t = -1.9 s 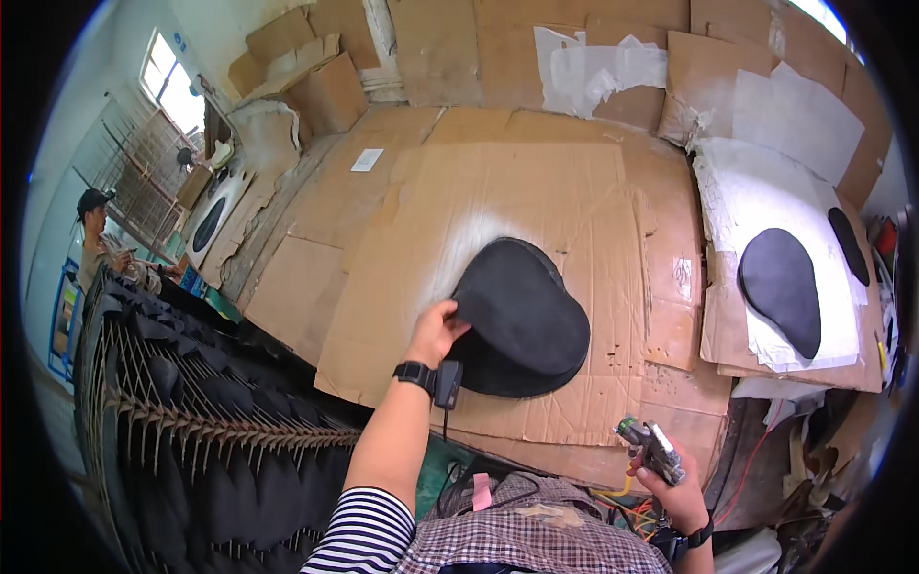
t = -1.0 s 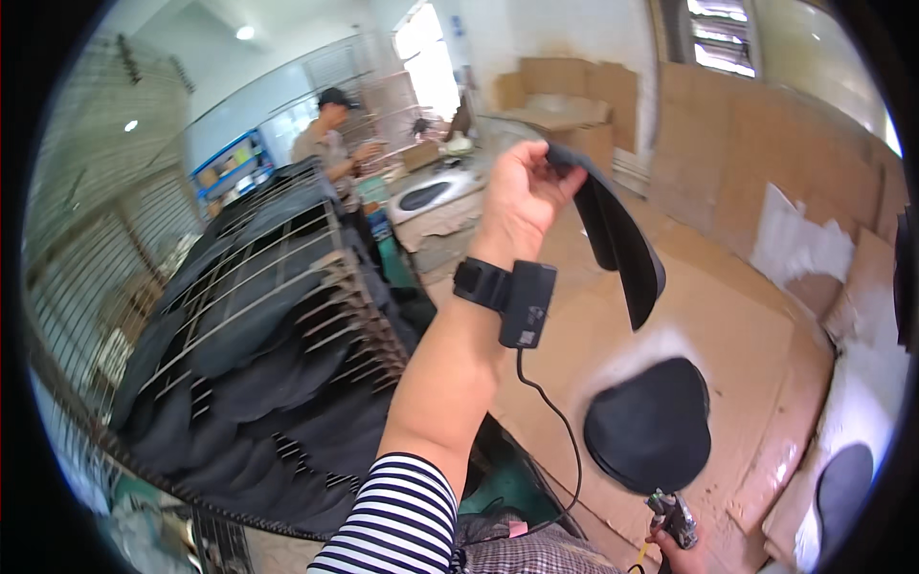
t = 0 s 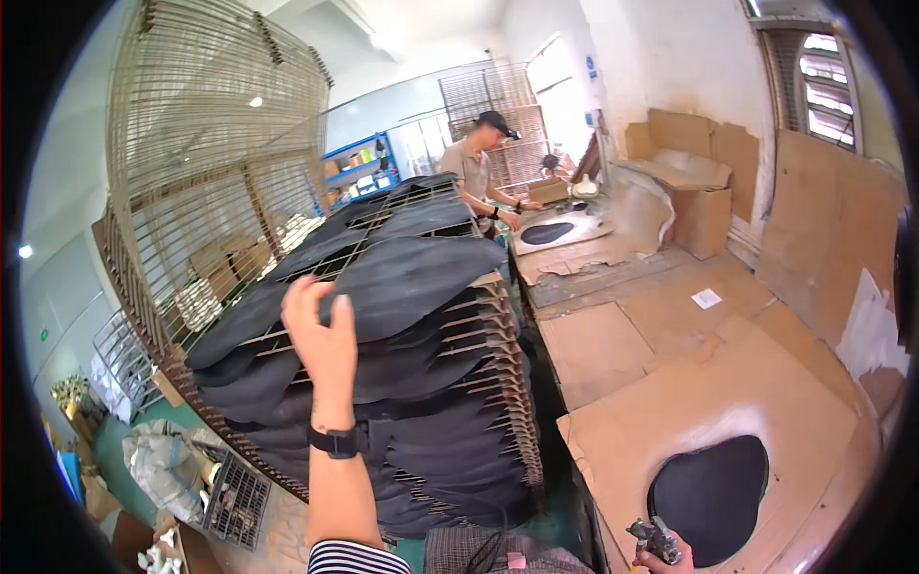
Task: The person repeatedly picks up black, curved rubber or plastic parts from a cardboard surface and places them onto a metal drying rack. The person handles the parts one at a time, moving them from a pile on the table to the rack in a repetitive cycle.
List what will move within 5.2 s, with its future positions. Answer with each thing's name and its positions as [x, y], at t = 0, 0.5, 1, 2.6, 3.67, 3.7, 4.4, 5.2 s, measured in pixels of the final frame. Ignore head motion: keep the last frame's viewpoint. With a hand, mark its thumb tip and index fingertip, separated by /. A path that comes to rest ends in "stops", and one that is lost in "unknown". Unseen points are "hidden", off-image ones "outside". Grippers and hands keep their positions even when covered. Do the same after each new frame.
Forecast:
metal spray gun: [656, 541] [674, 565] outside outside outside outside hidden hidden
left hand: [340, 302]/[328, 289] [465, 278]/[450, 291] [484, 314]/[481, 309] [620, 396]/[604, 407] [624, 485]/[625, 484] [625, 486]/[625, 485] [631, 482]/[630, 484] [650, 477]/[650, 468]
right hand: [641, 558]/[650, 528] outside/[659, 571] outside outside outside outside outside unknown

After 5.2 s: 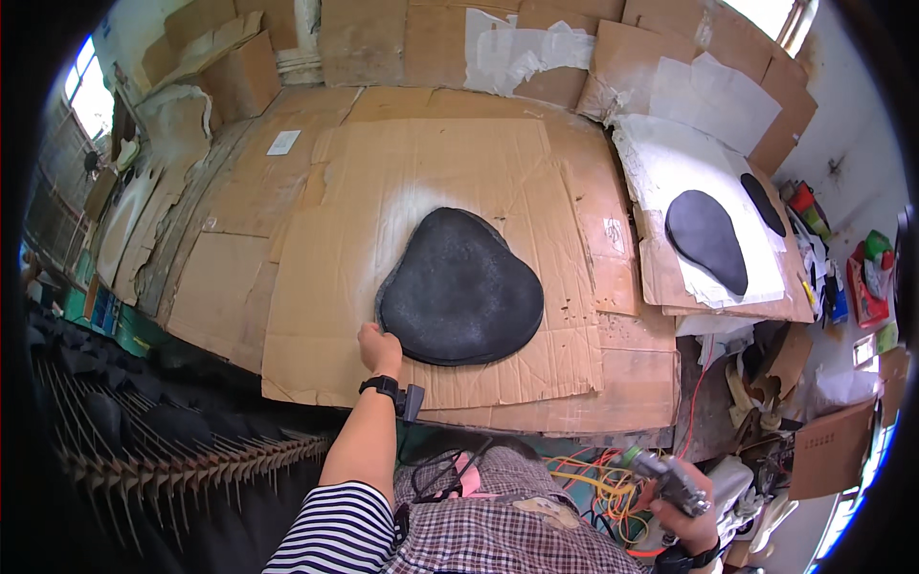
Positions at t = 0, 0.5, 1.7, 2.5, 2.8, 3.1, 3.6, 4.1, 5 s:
black curved rubber sheet: [461, 290] [466, 287] [278, 305] [264, 315] [267, 319] [271, 324] [283, 318] [291, 323] [330, 307]
metal spray gun: [671, 481] [668, 454] [678, 487] [673, 494] [660, 468] [673, 472] [674, 484] [700, 463] [646, 325]
left hand: [387, 334]/[377, 326] [407, 315]/[406, 313] [163, 288]/[171, 263] [173, 316]/[187, 292] [176, 319]/[190, 294] [176, 326]/[190, 300] [185, 318]/[203, 292] [199, 319]/[217, 293] [236, 337]/[246, 316]
right hand: [650, 507]/[661, 462] [649, 481]/[658, 440] [660, 513]/[667, 469] [651, 522]/[665, 476] [639, 497]/[648, 452] [656, 499]/[664, 454] [655, 512]/[666, 466] [680, 491]/[691, 447] [642, 349]/[645, 331]

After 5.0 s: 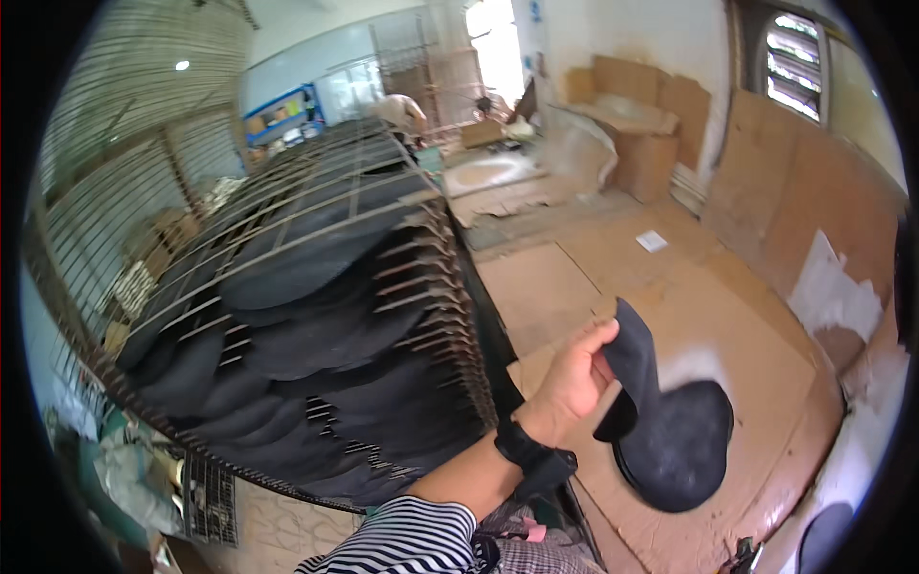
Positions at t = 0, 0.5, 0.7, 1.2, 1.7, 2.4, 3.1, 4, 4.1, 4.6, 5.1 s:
black curved rubber sheet: [632, 366] [610, 319] [564, 306] [158, 303] [107, 221] [206, 211] stops
black curved rubber sheet: [679, 448] [679, 448] [679, 448] [679, 448] [679, 448] [679, 448] [679, 448] [694, 432] [708, 427] [791, 327] [446, 10]
metal spray gun: [744, 555] hidden hidden hidden hidden hidden [695, 521] [695, 521] [695, 521] [695, 521] hidden
left hand: [610, 325]/[623, 323] [546, 287]/[560, 280] [388, 239]/[419, 226] [61, 195]/[64, 195] unknown
right hand: [725, 568]/[738, 562] [669, 463]/[688, 440] [644, 466]/[659, 442] [666, 502]/[684, 480] [647, 493]/[664, 472] [580, 464]/[598, 443] [673, 551]/[691, 534] outside/[682, 560] outside/[691, 557] [675, 458]/[678, 444] [637, 429]/[626, 425]

